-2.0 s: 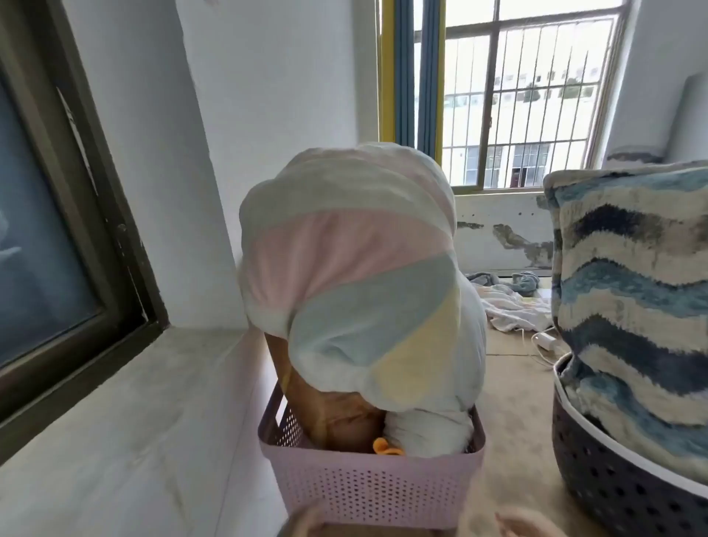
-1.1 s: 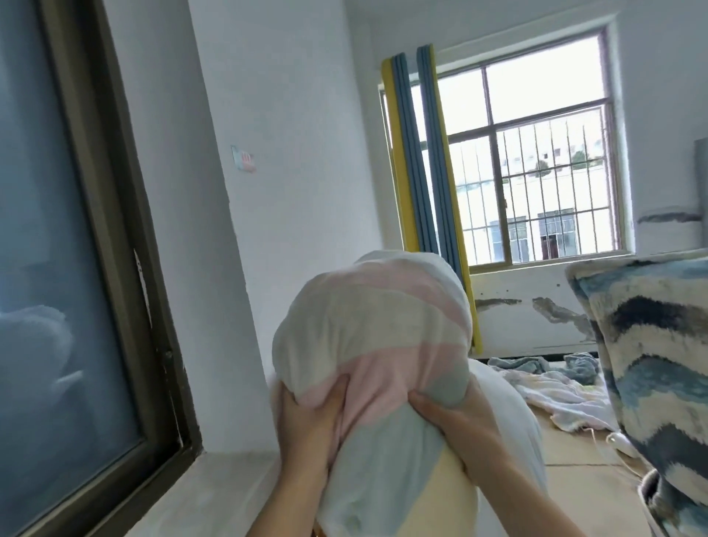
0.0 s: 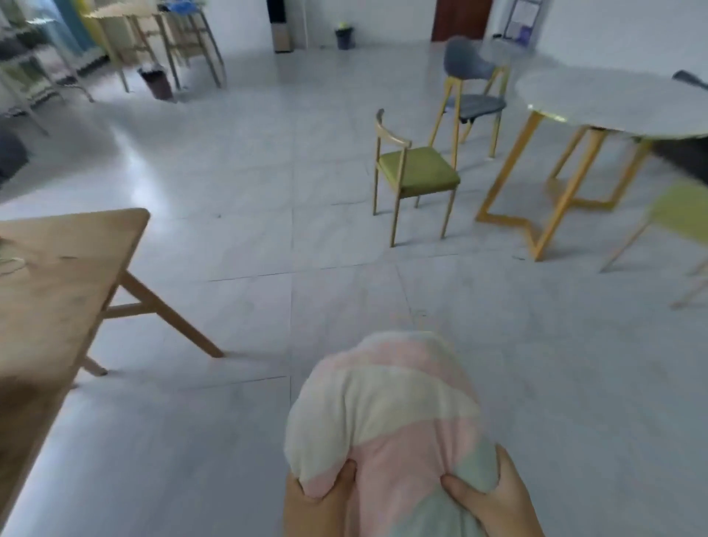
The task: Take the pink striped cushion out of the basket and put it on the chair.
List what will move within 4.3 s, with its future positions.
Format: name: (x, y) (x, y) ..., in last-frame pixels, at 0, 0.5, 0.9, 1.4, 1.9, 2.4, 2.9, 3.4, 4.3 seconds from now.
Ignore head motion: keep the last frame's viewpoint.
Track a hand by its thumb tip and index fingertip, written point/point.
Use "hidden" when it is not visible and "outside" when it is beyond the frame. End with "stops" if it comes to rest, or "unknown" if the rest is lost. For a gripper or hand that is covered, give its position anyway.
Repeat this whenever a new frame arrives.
pink striped shell cushion: (393, 443) (481, 247) (487, 164) (493, 110) (459, 84) (428, 83) (405, 125) (400, 137) (398, 123)
left hand: (347, 440)/(325, 447) (457, 254)/(428, 246) (466, 172)/(448, 167) (474, 122)/(459, 121) (450, 88)/(435, 94) (423, 89)/(413, 91) (404, 133)/(391, 134) (404, 148)/(393, 158) (417, 150)/(398, 142)
right hand: (433, 496)/(458, 441) (517, 269)/(533, 255) (509, 176)/(525, 172) (510, 118)/(520, 112) (473, 93)/(477, 89) (439, 95)/(438, 92) (419, 130)/(416, 133) (394, 138)/(392, 138) (402, 129)/(392, 127)

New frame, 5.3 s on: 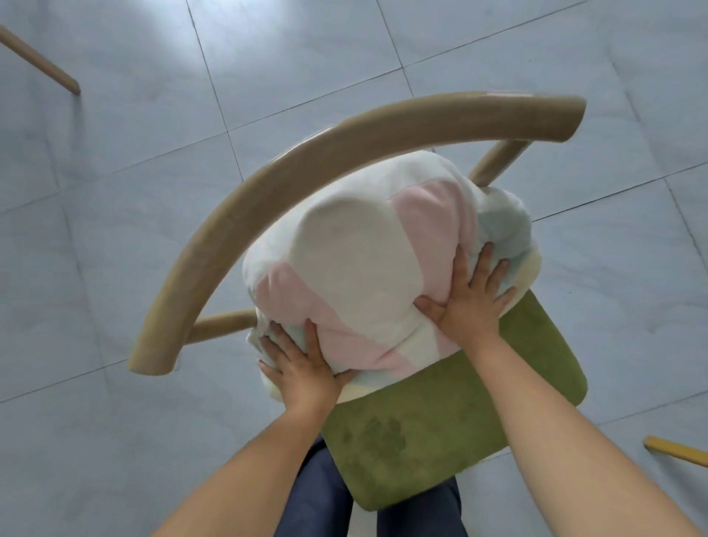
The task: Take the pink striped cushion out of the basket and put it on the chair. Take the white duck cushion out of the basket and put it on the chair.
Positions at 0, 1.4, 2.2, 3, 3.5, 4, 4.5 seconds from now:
pink striped shell cushion: (382, 277) (97, 309) stops
left hand: (357, 354)/(296, 313) outside outside outside unknown

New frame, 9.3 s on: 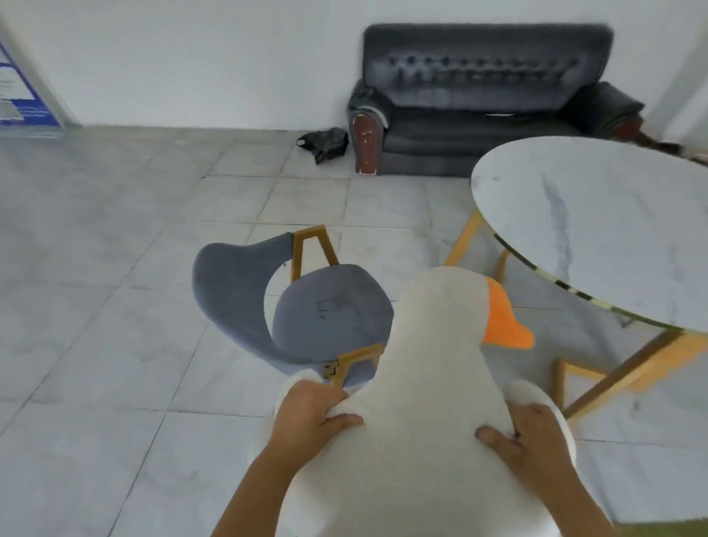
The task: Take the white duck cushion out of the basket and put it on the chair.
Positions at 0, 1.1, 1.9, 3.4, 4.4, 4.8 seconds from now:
white duck cushion: (426, 443) (385, 248) (321, 290) (337, 318) (361, 342) (360, 342)
left hand: (369, 418)/(339, 418) (360, 180)/(353, 193) (297, 239)/(291, 255) (303, 266)/(307, 278) (382, 309)/(394, 316) (376, 295)/(381, 278)
right hand: (475, 432)/(508, 439) (399, 152)/(408, 177) (297, 197)/(300, 182) (306, 239)/(284, 245) (345, 319)/(350, 328) (329, 278)/(330, 280)

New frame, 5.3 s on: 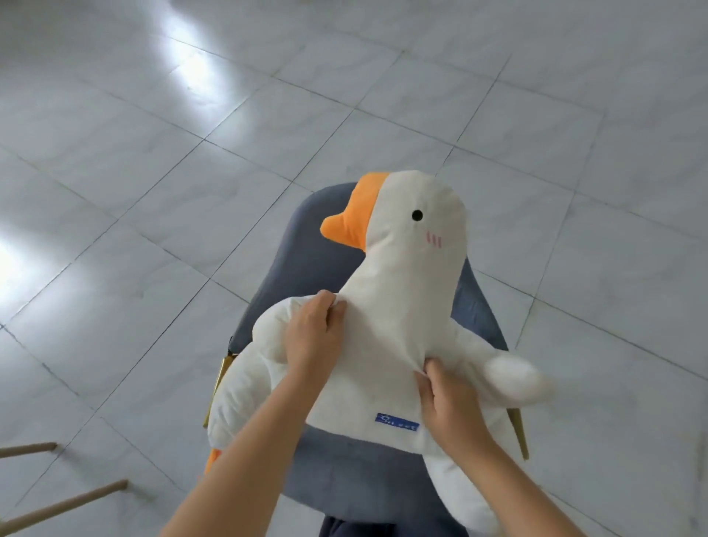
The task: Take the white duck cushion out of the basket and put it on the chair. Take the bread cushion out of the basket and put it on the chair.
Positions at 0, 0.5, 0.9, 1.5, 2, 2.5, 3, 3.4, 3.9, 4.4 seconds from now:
white duck cushion: (382, 354) (355, 344) (367, 352) (374, 341) (383, 333) (396, 318) (395, 302) (395, 302) hidden hidden
left hand: (327, 296)/(333, 313) (318, 292)/(326, 302) (333, 291)/(330, 297) (344, 363)/(295, 334) (320, 409)/(271, 383) (315, 415)/(278, 384) outside outside outside outside
right hand: (405, 369)/(409, 368) (393, 324)/(394, 324) (366, 333)/(391, 298) (381, 365)/(413, 328) (409, 410)/(440, 370) (409, 400)/(432, 365) outside/(301, 514) outside/(91, 506) outside outside

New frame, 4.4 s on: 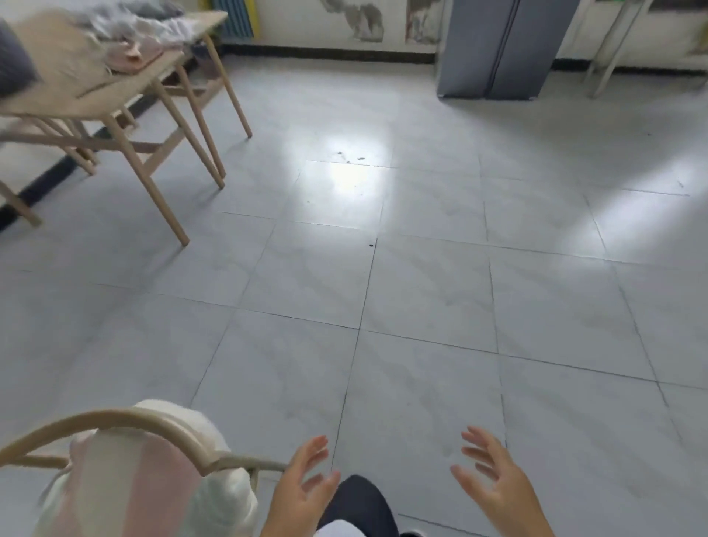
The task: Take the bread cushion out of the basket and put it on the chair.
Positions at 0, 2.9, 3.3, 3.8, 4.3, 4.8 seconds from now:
left hand: (342, 481)/(330, 445) outside outside outside outside outside
right hand: (434, 484)/(454, 434) outside outside outside outside outside

